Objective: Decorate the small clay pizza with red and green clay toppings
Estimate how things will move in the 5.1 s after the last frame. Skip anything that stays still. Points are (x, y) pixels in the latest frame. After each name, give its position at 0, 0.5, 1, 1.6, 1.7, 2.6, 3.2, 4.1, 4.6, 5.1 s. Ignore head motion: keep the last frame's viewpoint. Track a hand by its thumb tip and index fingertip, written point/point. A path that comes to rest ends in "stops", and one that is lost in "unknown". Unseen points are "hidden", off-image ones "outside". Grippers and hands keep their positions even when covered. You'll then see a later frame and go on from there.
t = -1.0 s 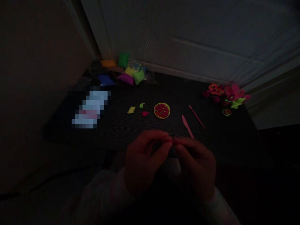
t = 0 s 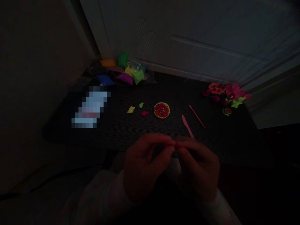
small red clay topping piece: (176, 144) (178, 145) (178, 146) (183, 152) (183, 153) (181, 162) (178, 154) (170, 121) (164, 115) (159, 111)
left hand: (170, 148)/(173, 142) (171, 149)/(177, 144) (172, 151)/(176, 144) (174, 155)/(181, 149) (174, 156)/(182, 150) (179, 167)/(181, 145) (173, 153)/(174, 136) (168, 125)/(169, 114) (161, 122)/(163, 112) unknown
right hand: (177, 150)/(175, 146) (178, 150)/(178, 142) (178, 151)/(179, 146) (178, 157)/(186, 152) (179, 159)/(187, 153) (173, 172)/(180, 163) (178, 159)/(176, 154) (172, 125)/(169, 121) (169, 119)/(168, 118) (162, 111)/(160, 111)

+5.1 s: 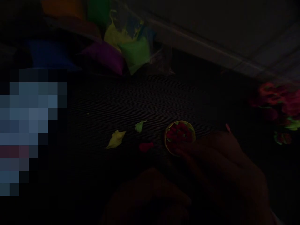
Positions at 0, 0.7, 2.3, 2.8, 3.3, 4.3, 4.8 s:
small red clay topping piece: (179, 150) (195, 144) (197, 136) (196, 137) (198, 137) (202, 137) (204, 135)
right hand: (187, 153)/(180, 150) (211, 154)/(198, 144) (206, 144)/(201, 138) (204, 145)/(199, 138) (206, 146)/(203, 137) (207, 146)/(202, 140) (210, 144)/(204, 139)

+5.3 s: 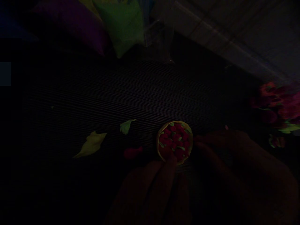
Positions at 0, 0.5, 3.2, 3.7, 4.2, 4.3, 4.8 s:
small red clay topping piece: (196, 139) (195, 139) (169, 154) (195, 153) (201, 152) (204, 151) (198, 147)
right hand: (203, 150)/(196, 144) (199, 150)/(195, 142) (180, 160)/(173, 153) (202, 159)/(193, 153) (210, 157)/(202, 152) (210, 158)/(203, 153) (206, 156)/(201, 148)

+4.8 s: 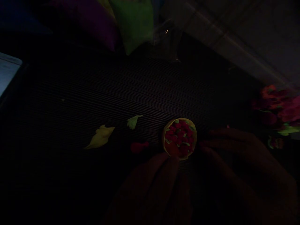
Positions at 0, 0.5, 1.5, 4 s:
small red clay topping piece: (201, 144) (198, 150) (193, 148) hidden
red clay lump: (138, 148) (138, 148) (138, 148) (145, 157)
right hand: (208, 153)/(203, 145) (203, 157)/(198, 149) (203, 155)/(195, 147) outside/(235, 219)

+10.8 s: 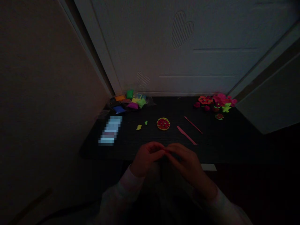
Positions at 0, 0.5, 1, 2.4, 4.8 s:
red clay lump: (165, 150) (157, 141) hidden (151, 133) (151, 133)
left hand: (166, 152)/(165, 148) (160, 144)/(158, 143) (154, 135)/(156, 134) unknown
right hand: (167, 156)/(163, 151) (176, 147)/(175, 147) (171, 144)/(174, 147) (173, 138)/(172, 143) (173, 139)/(172, 146)

